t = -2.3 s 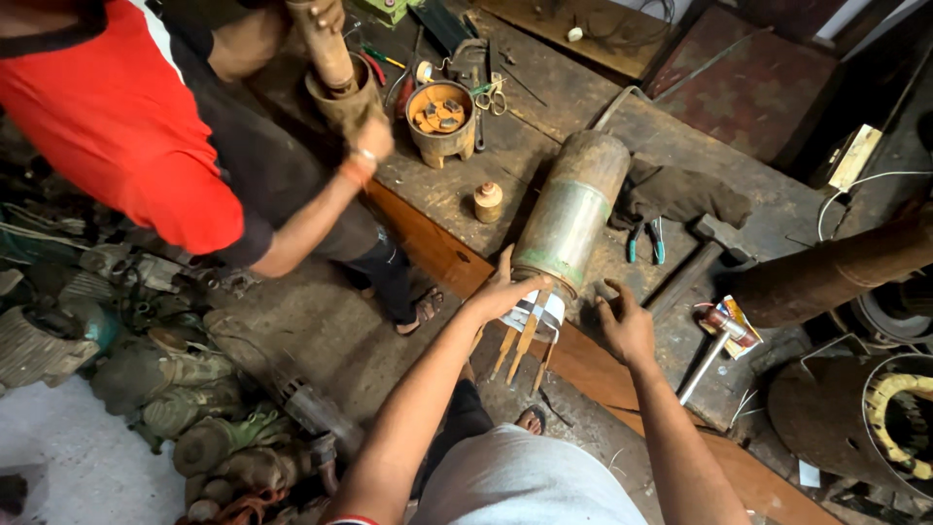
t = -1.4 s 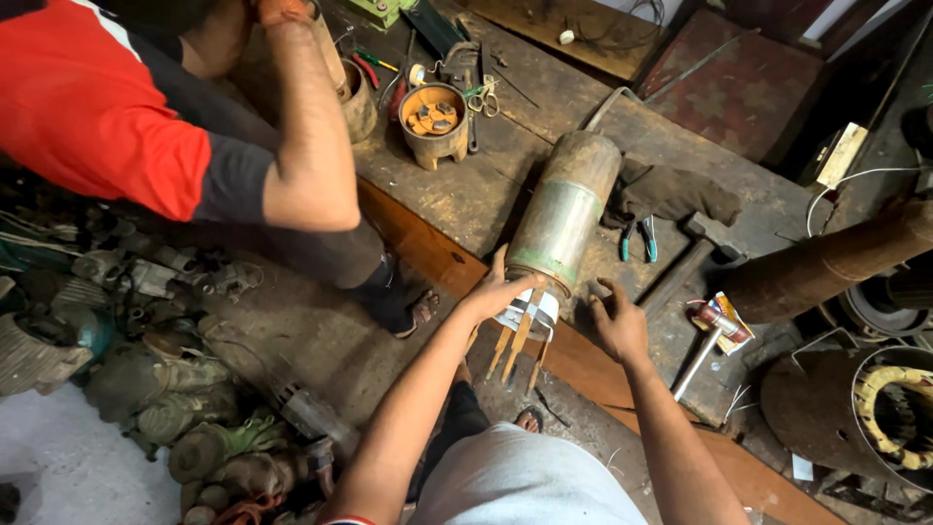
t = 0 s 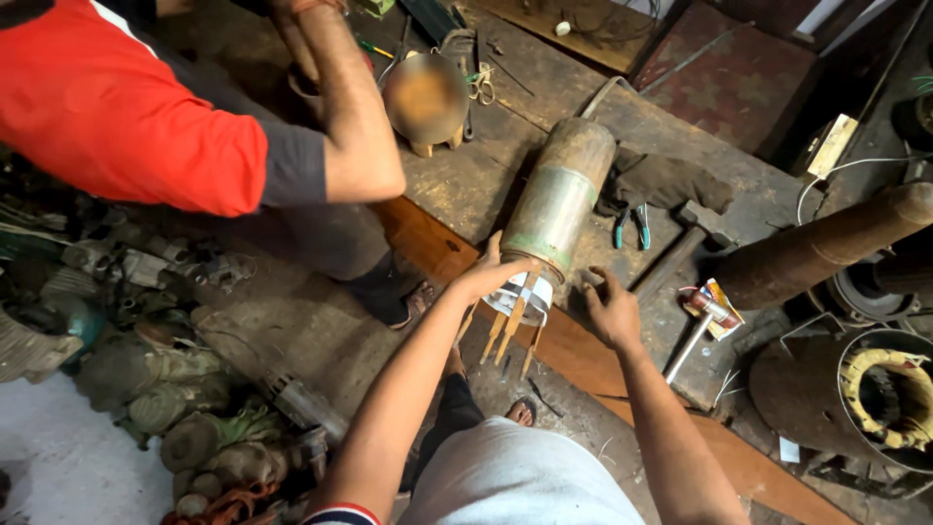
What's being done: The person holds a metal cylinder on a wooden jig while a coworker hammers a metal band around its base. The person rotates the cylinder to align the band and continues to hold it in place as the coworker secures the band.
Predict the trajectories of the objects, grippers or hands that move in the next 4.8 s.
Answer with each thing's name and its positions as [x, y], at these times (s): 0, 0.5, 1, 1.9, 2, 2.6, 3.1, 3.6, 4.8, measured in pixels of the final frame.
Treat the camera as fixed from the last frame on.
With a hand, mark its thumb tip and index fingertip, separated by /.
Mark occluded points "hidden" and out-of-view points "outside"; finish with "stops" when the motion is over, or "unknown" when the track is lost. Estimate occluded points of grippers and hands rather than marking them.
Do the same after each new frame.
left hand: [534, 263]/[499, 230] [535, 264]/[500, 229] [536, 264]/[500, 230] [538, 263]/[501, 230] [535, 264]/[503, 230] [526, 261]/[496, 234] [526, 266]/[490, 231] [525, 261]/[484, 226] [516, 250]/[492, 224]
right hand: [586, 285]/[593, 267] [587, 285]/[594, 268] [588, 285]/[596, 267] [586, 286]/[593, 270] [580, 281]/[587, 271] [549, 267]/[545, 264] [550, 276]/[572, 266] [574, 291]/[587, 284] [562, 305]/[579, 288]

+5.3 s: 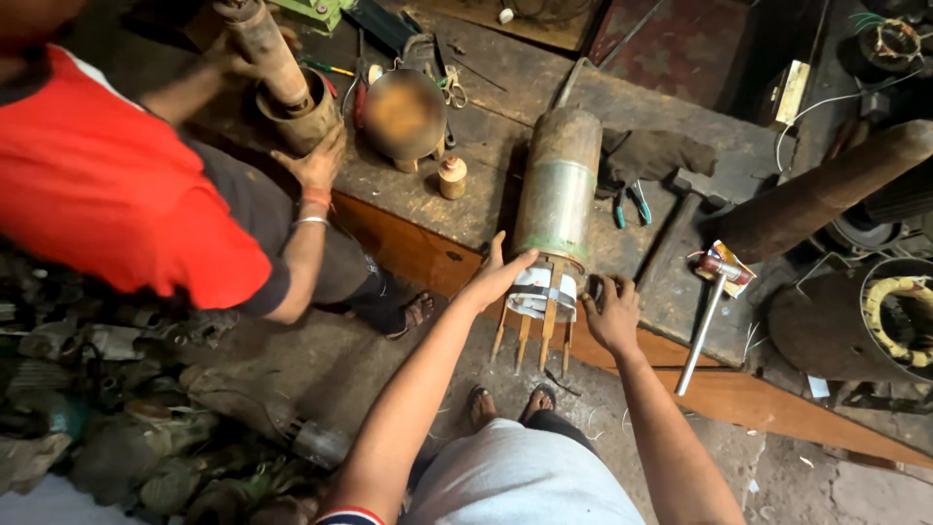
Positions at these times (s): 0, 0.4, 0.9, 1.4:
left hand: [534, 254]/[498, 233] [528, 259]/[496, 239] [514, 265]/[494, 254] [454, 337]/[440, 319]
right hand: [584, 298]/[599, 277] [585, 296]/[600, 277] [591, 295]/[600, 275] [610, 308]/[613, 289]

